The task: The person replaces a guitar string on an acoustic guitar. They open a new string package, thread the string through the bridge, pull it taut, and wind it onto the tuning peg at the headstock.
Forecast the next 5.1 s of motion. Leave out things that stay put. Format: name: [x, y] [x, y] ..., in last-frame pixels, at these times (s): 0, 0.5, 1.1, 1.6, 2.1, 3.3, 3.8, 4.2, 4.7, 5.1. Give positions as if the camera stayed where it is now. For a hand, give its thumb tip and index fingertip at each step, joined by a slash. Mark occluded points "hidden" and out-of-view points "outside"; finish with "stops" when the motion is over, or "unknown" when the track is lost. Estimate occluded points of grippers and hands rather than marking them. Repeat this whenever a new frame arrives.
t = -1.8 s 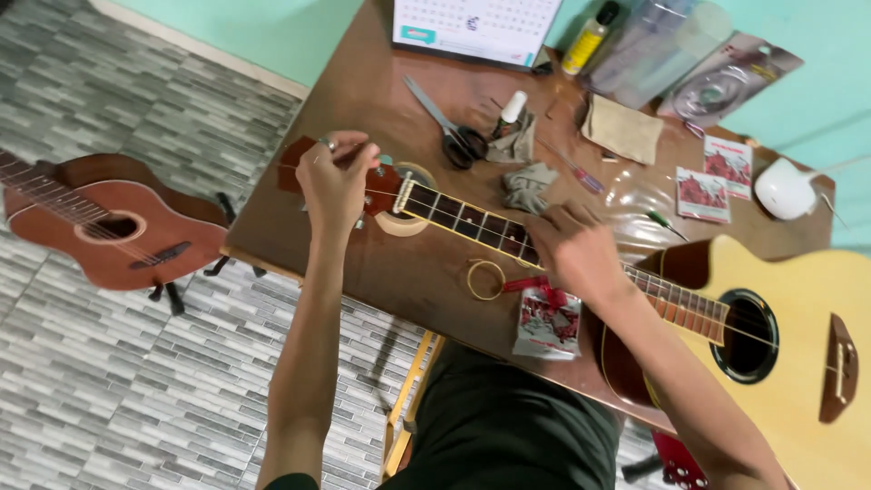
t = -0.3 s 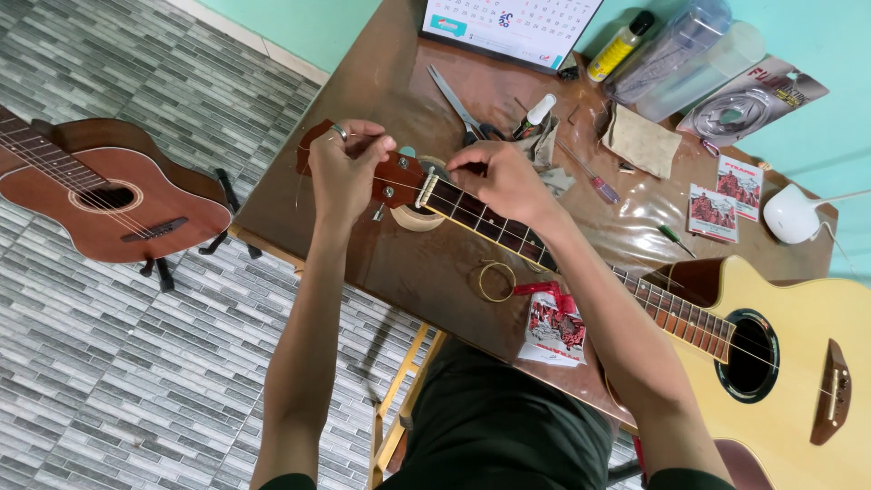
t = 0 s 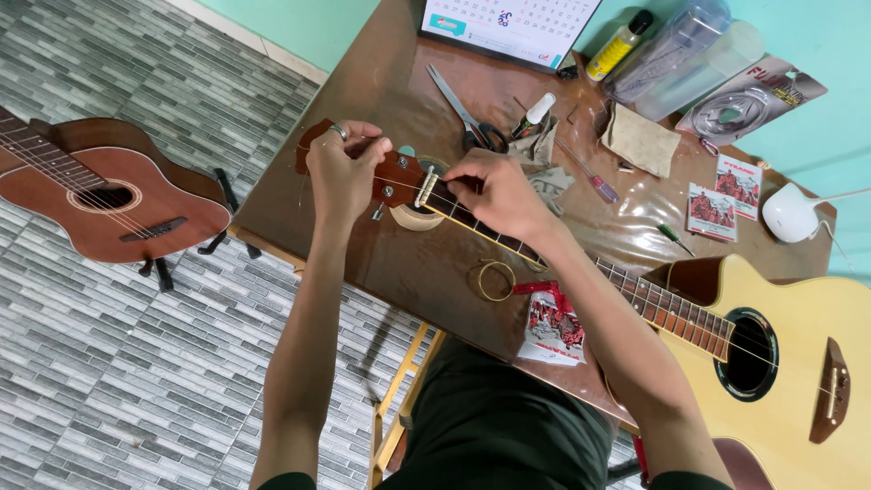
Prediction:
left hand: [383, 143]/[381, 139] [375, 141]/[370, 139] [369, 142]/[366, 133] [372, 143]/[365, 137] [369, 146]/[364, 139] [395, 171]/[392, 150] [449, 209]/[444, 194] [482, 226]/[458, 191] [485, 223]/[453, 189] [486, 224]/[451, 202]
right hand: [451, 185]/[442, 177] [458, 186]/[452, 190] [473, 230]/[484, 198] [457, 236]/[469, 194] [440, 230]/[449, 183] [447, 228]/[445, 186] [461, 229]/[444, 185] [473, 184]/[442, 188] [446, 171]/[432, 161] [416, 176]/[416, 179]

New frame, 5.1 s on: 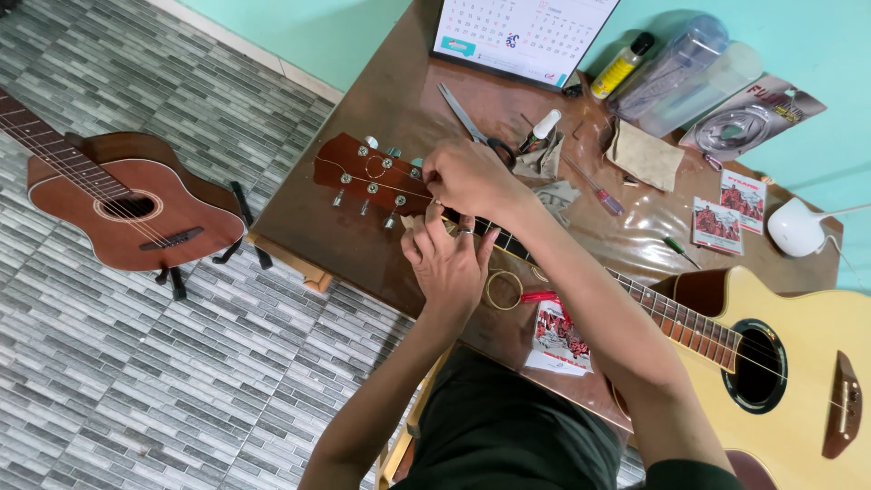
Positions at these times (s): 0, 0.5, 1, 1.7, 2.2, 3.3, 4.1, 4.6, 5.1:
left hand: [496, 234]/[463, 213] [501, 235]/[466, 202] [504, 235]/[465, 198] [503, 235]/[467, 199] [503, 234]/[467, 197] [502, 235]/[467, 199] [502, 234]/[467, 199] [503, 234]/[468, 198] [479, 217]/[455, 193]
right hand: [429, 188]/[429, 190] [414, 166]/[410, 167] [403, 135]/[396, 142] [436, 149]/[436, 146] [430, 163]/[424, 163] [403, 173]/[402, 170] [417, 166]/[424, 168] [425, 165]/[428, 166] [426, 173]/[429, 172]

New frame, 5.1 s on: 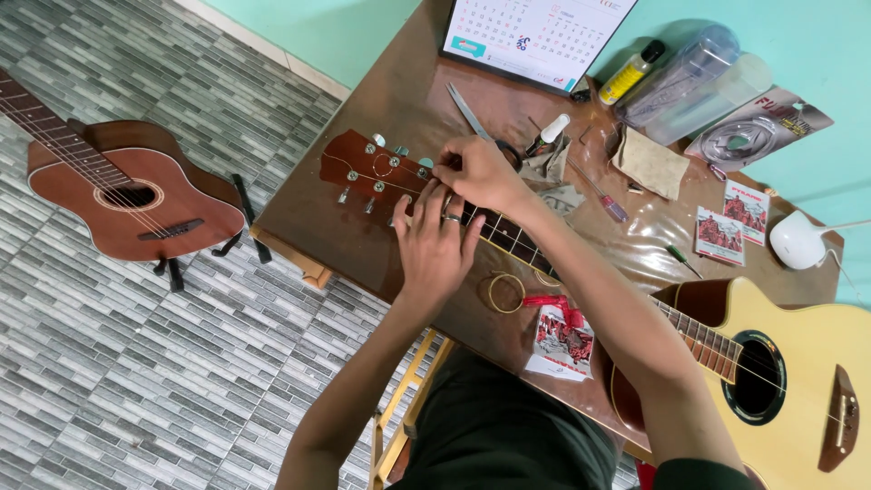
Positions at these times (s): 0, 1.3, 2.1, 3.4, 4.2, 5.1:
thin metal guitar string: [406, 188] [422, 195] [422, 193] [423, 193] [430, 177] [426, 193]
left hand: [485, 218]/[461, 193] [419, 175]/[420, 171] [420, 173]/[418, 173] [421, 172]/[418, 163] [433, 181]/[428, 176] [416, 174]/[415, 172]
right hand: [432, 172]/[435, 171] [437, 162]/[439, 160] [428, 170]/[425, 163] [432, 165]/[426, 167] [440, 167]/[433, 174] [434, 161]/[421, 160]

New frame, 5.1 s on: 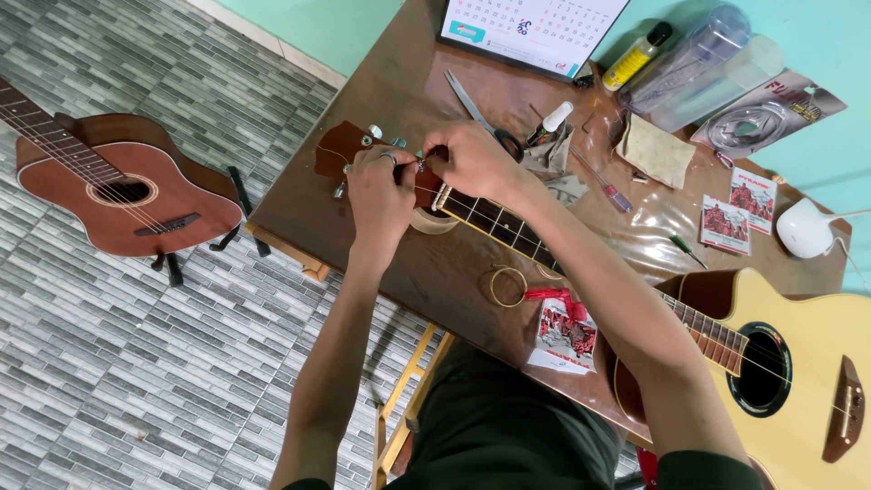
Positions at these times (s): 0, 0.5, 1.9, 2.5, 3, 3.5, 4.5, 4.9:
right hand: [433, 154]/[419, 153] [445, 166]/[435, 166] [420, 158]/[414, 155] [437, 161]/[426, 157] [436, 163]/[427, 164] [433, 164]/[432, 167] [418, 161]/[412, 163] [419, 161]/[412, 159]

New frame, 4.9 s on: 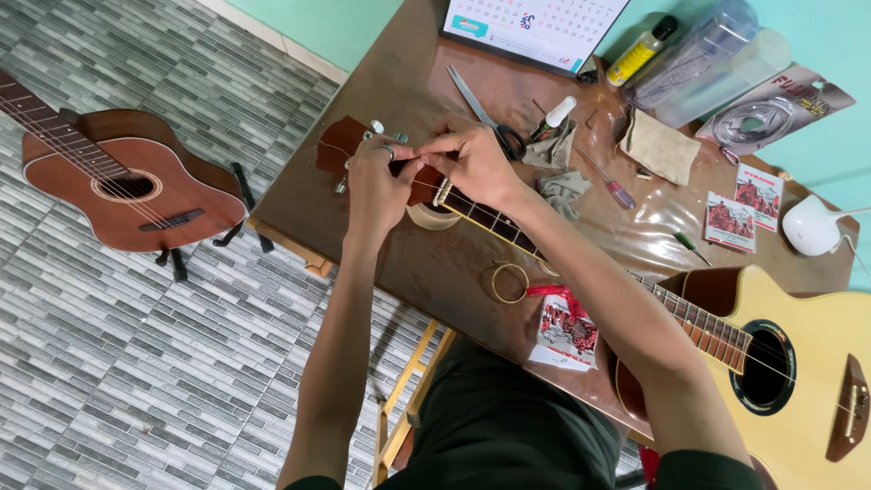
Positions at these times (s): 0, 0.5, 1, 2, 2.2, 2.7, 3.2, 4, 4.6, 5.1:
right hand: [422, 156]/[415, 153] [424, 153]/[411, 152] [451, 156]/[440, 156] [422, 161]/[420, 164] [418, 156]/[416, 153] [422, 147]/[417, 143] [428, 151]/[417, 148] [427, 153]/[422, 144] [447, 156]/[442, 160] [420, 158]/[417, 156]

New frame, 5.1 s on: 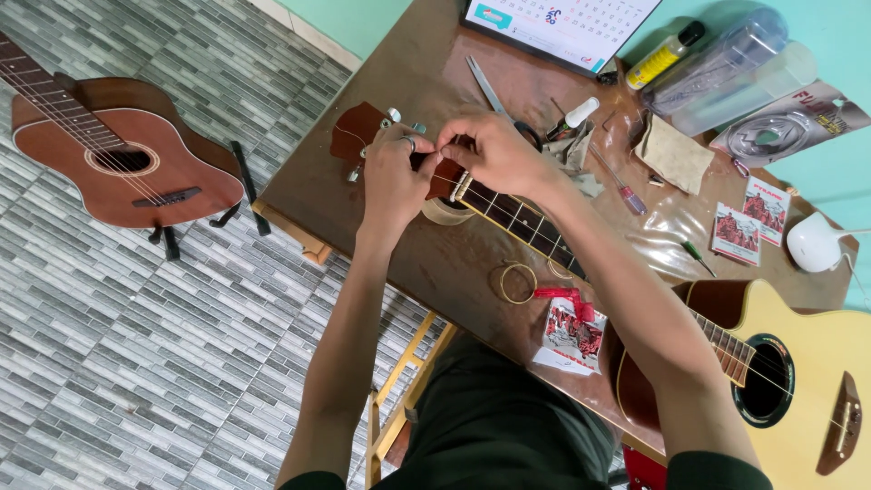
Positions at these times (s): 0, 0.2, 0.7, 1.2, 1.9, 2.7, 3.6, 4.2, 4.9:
left hand: [439, 156]/[436, 155] [438, 156]/[437, 154] [438, 158]/[436, 154] [441, 156]/[433, 144] [441, 156]/[436, 154] [439, 155]/[439, 152] [436, 153]/[441, 148] [443, 155]/[440, 148] [437, 142]/[428, 137]

